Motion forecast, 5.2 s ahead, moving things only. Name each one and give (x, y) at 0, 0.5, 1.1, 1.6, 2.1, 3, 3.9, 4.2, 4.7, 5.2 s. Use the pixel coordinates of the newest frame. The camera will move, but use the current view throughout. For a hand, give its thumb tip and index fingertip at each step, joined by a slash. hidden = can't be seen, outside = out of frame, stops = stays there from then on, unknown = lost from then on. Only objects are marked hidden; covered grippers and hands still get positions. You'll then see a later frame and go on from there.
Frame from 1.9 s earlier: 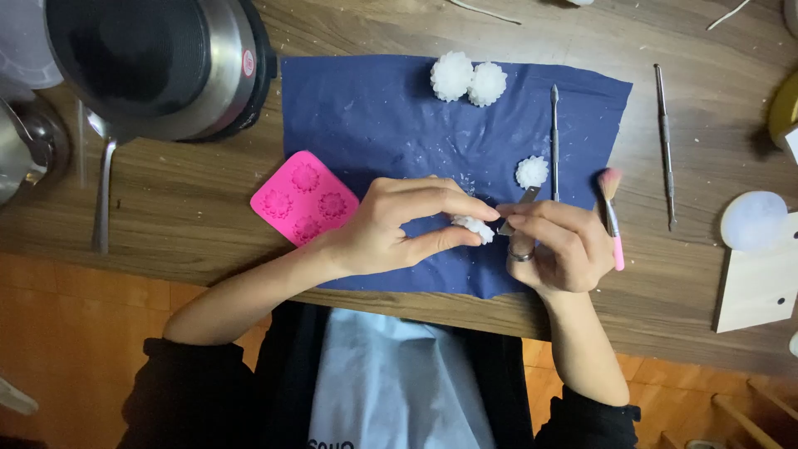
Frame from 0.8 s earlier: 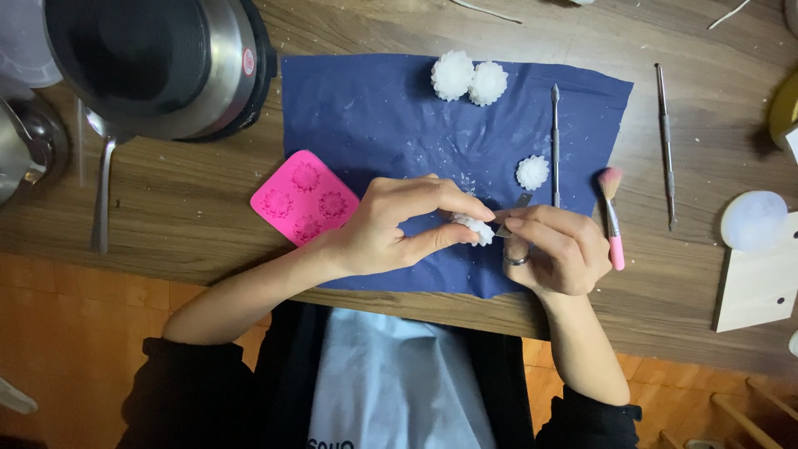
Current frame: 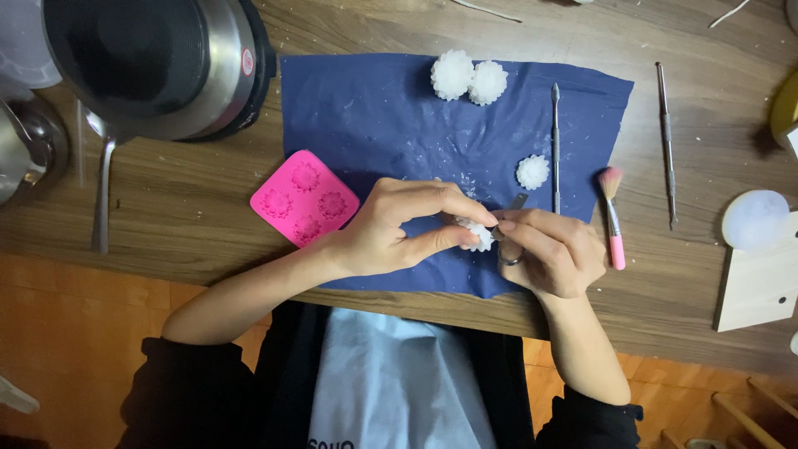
white wax flower: (476, 234) (482, 241) (480, 234) (473, 232) (471, 228) (469, 228) (470, 216) stops
flat metal craft blade: (512, 211) (502, 207) (500, 212) (495, 227) (491, 223) hidden hidden (494, 215) hidden hidden
left hand: (480, 236)/(497, 224) (482, 237)/(502, 226) (476, 234)/(494, 207) (476, 222)/(495, 214) (475, 215)/(493, 210) (475, 215)/(492, 209) (474, 221)/(490, 198) stops
right hand: (511, 215)/(502, 226) (498, 216)/(502, 230) (510, 220)/(512, 214) (493, 223)/(496, 216) (494, 218)/(493, 216) (489, 219)/(487, 216) (501, 214)/(503, 207) (501, 210)/(496, 206) (499, 214)/(495, 210) (491, 215)/(488, 211)

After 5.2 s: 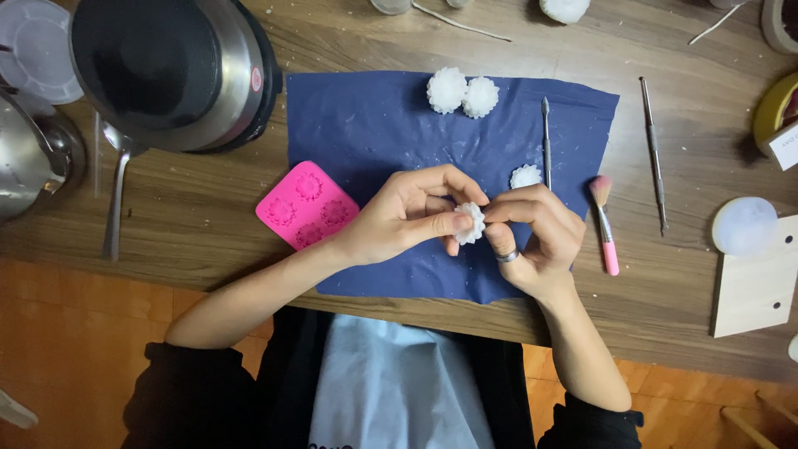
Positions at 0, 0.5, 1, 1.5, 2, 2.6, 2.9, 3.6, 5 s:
white wax flower: (469, 223) (470, 223) (468, 221) (466, 217) (468, 221) (467, 224) (460, 215) (448, 196) (449, 195)
flat metal craft blade: hidden hidden hidden (504, 213) (502, 216) (504, 216) (499, 218) (488, 221) (496, 197)
left hand: (468, 220)/(486, 204) (469, 221)/(484, 203) (467, 225)/(480, 206) (468, 223)/(481, 210) (470, 228)/(481, 216) (471, 231)/(484, 217) (472, 229)/(482, 212) (460, 208)/(468, 190) (461, 209)/(469, 197)
right hand: (485, 218)/(483, 214) (481, 226)/(481, 227) (493, 222)/(492, 220) (495, 219)/(497, 226) (497, 220)/(492, 226) (498, 217)/(496, 222) (508, 201)/(508, 204) (497, 209)/(498, 192) (494, 201)/(516, 174)

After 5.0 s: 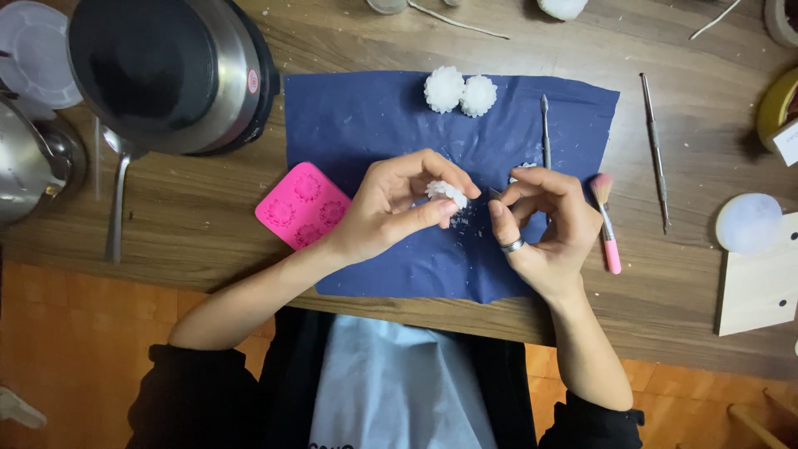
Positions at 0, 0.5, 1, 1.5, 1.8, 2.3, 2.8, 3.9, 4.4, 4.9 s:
white wax flower: (446, 195) (457, 196) (460, 208) (462, 214) (461, 214) (464, 219) (469, 222) (368, 262) (353, 271) (368, 274)
flat metal craft blade: (495, 196) (491, 206) (510, 202) (507, 204) (505, 206) (501, 206) (504, 204) (488, 277) (499, 270) (490, 272)
left hand: (459, 208)/(467, 196) (463, 206)/(474, 197) (468, 215)/(478, 203) (467, 219)/(480, 203) (468, 220)/(481, 203) (470, 228)/(484, 208) (473, 233)/(490, 212) (381, 265)/(383, 252) (362, 275)/(355, 254) (375, 281)/(375, 260)
right hand: (493, 200)/(515, 172) (498, 197)/(496, 205) (503, 205)/(497, 215) (496, 209)/(495, 223) (499, 209)/(495, 224) (494, 214)/(490, 223) (490, 210)/(492, 220) (499, 264)/(516, 219) (510, 253)/(518, 233) (501, 256)/(525, 232)

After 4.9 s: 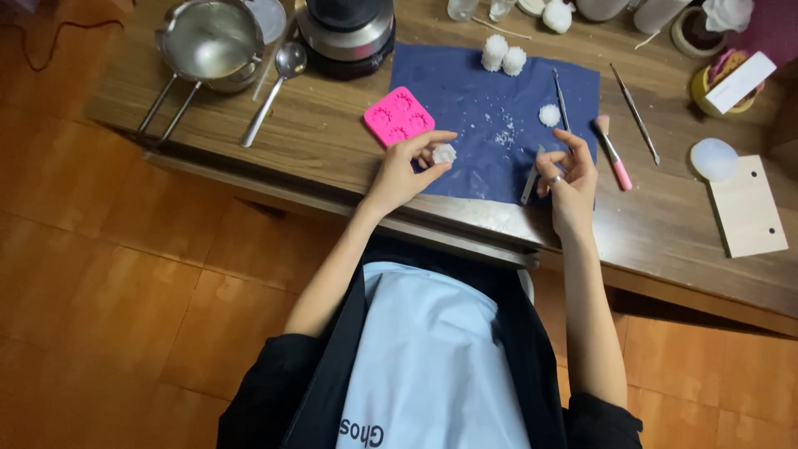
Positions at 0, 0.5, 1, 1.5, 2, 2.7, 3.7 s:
flat metal craft blade: (531, 178) (525, 176) (530, 178) (524, 175) (521, 168) stops

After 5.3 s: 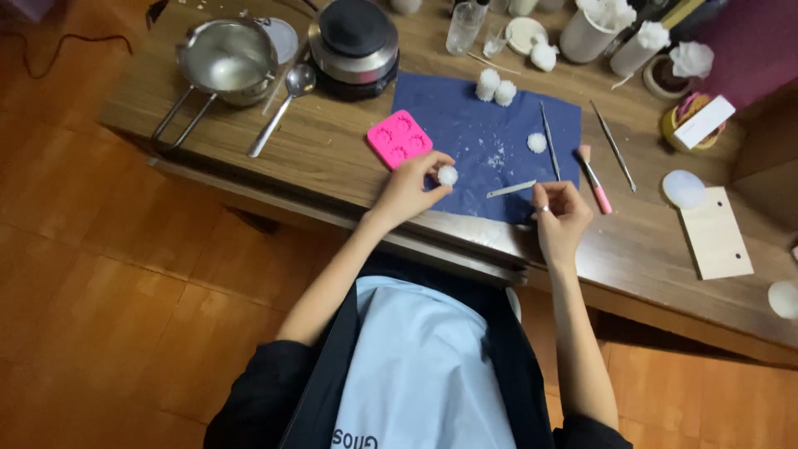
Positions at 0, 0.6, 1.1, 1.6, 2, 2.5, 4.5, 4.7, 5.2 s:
flat metal craft blade: (511, 188) (534, 154) stops
left hand: (448, 191)/(453, 163) (574, 257)/(594, 158) (391, 128)/(393, 120) (347, 152)/(364, 164) (326, 162)/(344, 175) (455, 88)/(476, 78) (511, 146)/(483, 171) (456, 152)/(428, 174) (523, 44)/(517, 19)

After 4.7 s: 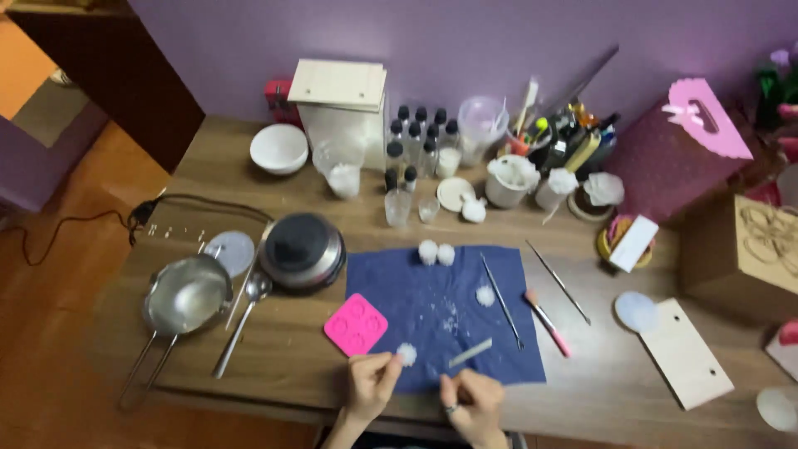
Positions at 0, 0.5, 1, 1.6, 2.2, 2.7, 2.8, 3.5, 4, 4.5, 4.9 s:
white wax flower: (407, 354) (407, 354) (407, 354) (409, 355) (410, 343) (455, 239) (456, 222) (457, 227) (454, 228) (445, 218) (439, 215)
flat metal craft blade: (470, 353) (470, 353) (470, 353) (468, 354) (465, 337) (489, 240) (501, 226) (485, 229) (475, 231) hidden hidden
left hand: (398, 356)/(375, 384) (425, 284)/(421, 245) (406, 315)/(402, 276) (422, 367)/(417, 335) (417, 357)/(410, 338) (460, 246)/(464, 243) (462, 231)/(466, 226) (466, 239)/(463, 236) (463, 234)/(458, 240) (453, 225)/(452, 232) (445, 220)/(447, 228)
right hand: (443, 377)/(454, 400) (512, 240)/(529, 207) (495, 319)/(505, 317) (490, 343)/(499, 350) (486, 331)/(489, 333) (528, 232)/(532, 232) (539, 225)/(544, 225) (507, 244)/(510, 244) (491, 252)/(501, 257) (509, 239)/(514, 242) (504, 260)/(500, 274)

